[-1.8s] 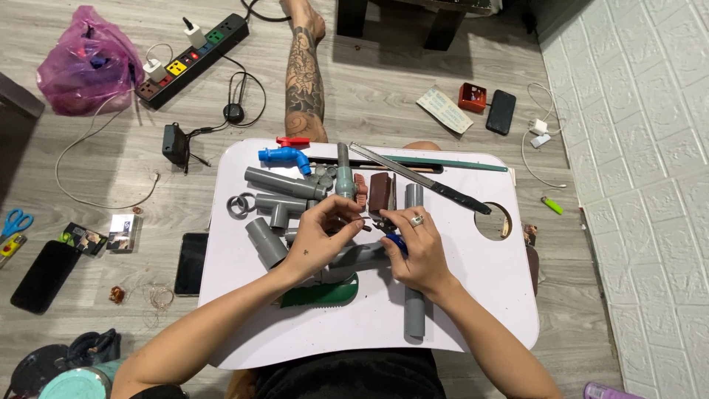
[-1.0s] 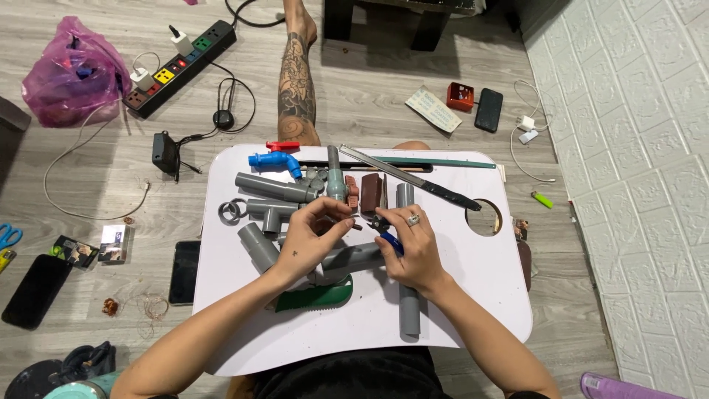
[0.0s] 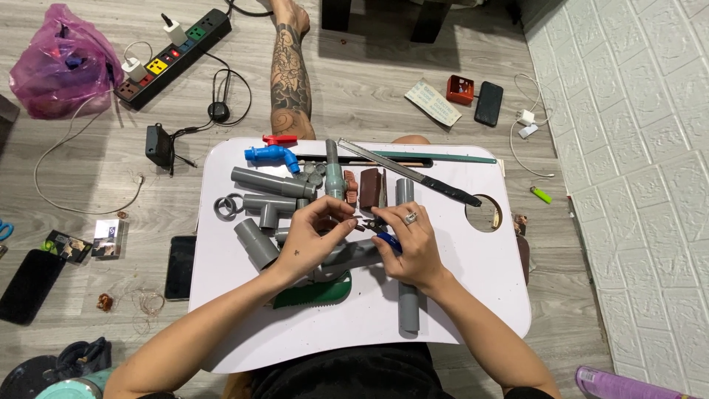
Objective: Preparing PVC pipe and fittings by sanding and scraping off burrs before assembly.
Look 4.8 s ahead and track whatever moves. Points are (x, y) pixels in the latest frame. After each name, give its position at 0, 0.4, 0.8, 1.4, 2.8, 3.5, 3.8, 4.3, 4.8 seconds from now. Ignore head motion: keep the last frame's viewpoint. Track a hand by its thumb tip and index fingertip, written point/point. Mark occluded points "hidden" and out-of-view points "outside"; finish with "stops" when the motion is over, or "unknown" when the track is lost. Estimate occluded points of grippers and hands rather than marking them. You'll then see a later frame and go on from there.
blue-handled cutting pliers: (384, 236) (385, 235) (386, 235) (386, 235) (392, 226) (400, 220) (400, 219) (404, 214) (410, 209)
thin brown wire: (357, 217) (357, 219) (358, 219) (360, 219) (360, 212) (350, 197) (344, 191) (337, 191) (339, 186)
left hand: (356, 224)/(355, 213) (356, 227)/(355, 215) (357, 227)/(355, 218) (357, 229)/(357, 220) (354, 224)/(358, 212) (333, 201)/(346, 198) (325, 195)/(340, 199) (314, 187)/(325, 187) (311, 186)/(317, 198)
right hand: (369, 233)/(369, 208) (371, 232)/(371, 207) (371, 231)/(371, 211) (373, 230)/(374, 215) (379, 222)/(381, 209) (389, 216)/(390, 201) (389, 215)/(391, 203) (393, 213)/(394, 201) (398, 207)/(400, 196)

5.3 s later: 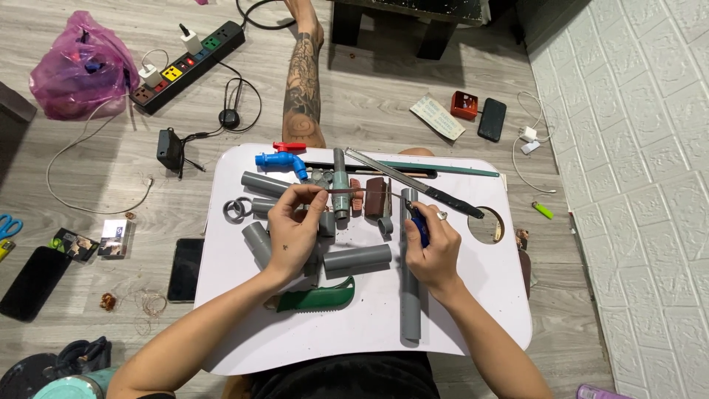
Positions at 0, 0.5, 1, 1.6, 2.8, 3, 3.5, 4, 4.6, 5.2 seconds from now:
blue-handled cutting pliers: (418, 219) (403, 229) (403, 229) (409, 226) (396, 237) stops
thin brown wire: (346, 191) (351, 199) (365, 206) hidden (371, 218) stops
left hand: (326, 192)/(325, 194) (346, 208)/(339, 213) (362, 231)/(356, 240) (274, 79)/(279, 84) (368, 221)/(371, 217) (365, 221)/(368, 221) (367, 222)/(370, 222) (365, 220)/(366, 220) (367, 221)/(371, 221) (372, 221)/(373, 220)
right hand: (408, 216)/(408, 207) (393, 227)/(393, 213) (393, 228)/(394, 214) (398, 226)/(399, 210) (386, 233)/(384, 218) (387, 233)/(384, 219) (387, 232)/(383, 217) (387, 233)/(383, 217) stops

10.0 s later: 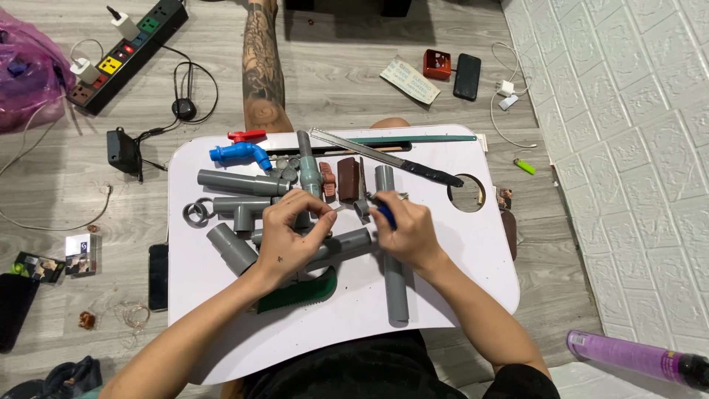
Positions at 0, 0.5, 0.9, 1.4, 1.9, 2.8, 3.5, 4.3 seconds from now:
blue-handled cutting pliers: (383, 211) (373, 220) (369, 222) stops
right hand: (366, 208)/(373, 199) (357, 219)/(361, 205) (353, 220)/(357, 206) (353, 221)/(356, 207) (354, 222)/(354, 207) (355, 223)/(353, 206) (355, 221)/(355, 205) (355, 220)/(356, 211)

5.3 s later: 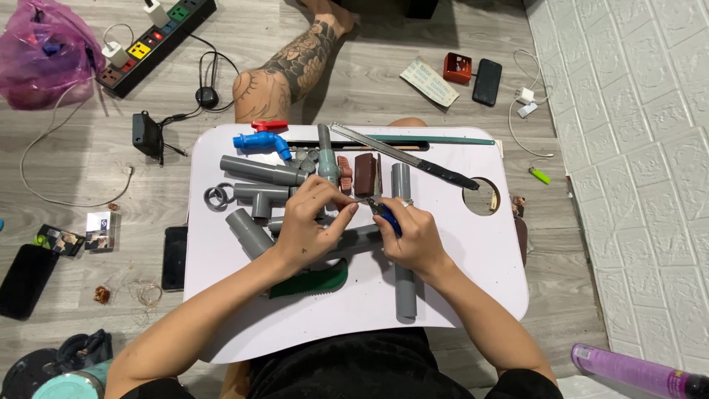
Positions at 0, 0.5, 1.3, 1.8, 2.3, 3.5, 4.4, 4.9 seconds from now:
blue-handled cutting pliers: (385, 215) (388, 213) (396, 208) (388, 210) (405, 202) (386, 218) stops
thin brown wire: (358, 202) (358, 200) (358, 200) (352, 206) (338, 189) (348, 201) stops
left hand: (355, 203)/(354, 205) (354, 203)/(353, 205) (354, 202)/(352, 208) (347, 209)/(339, 221) (335, 186)/(333, 198) (345, 200)/(338, 210) stops
right hand: (373, 213)/(378, 203) (374, 211)/(382, 208) (388, 201)/(391, 210) (376, 206)/(391, 202) (397, 197)/(406, 195) (371, 215)/(372, 193) stops

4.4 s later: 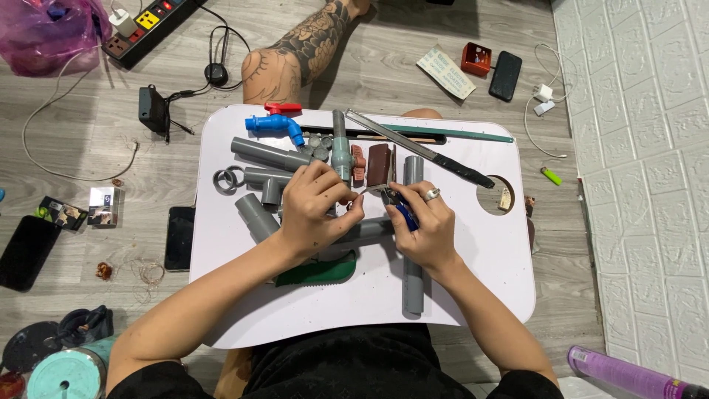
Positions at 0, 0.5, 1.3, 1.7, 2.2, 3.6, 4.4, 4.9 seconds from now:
left hand: (359, 189)/(353, 200) (356, 189)/(350, 200) (357, 192)/(351, 203) (358, 195)/(353, 205) (368, 188)/(369, 187) (370, 195)/(366, 200) stops

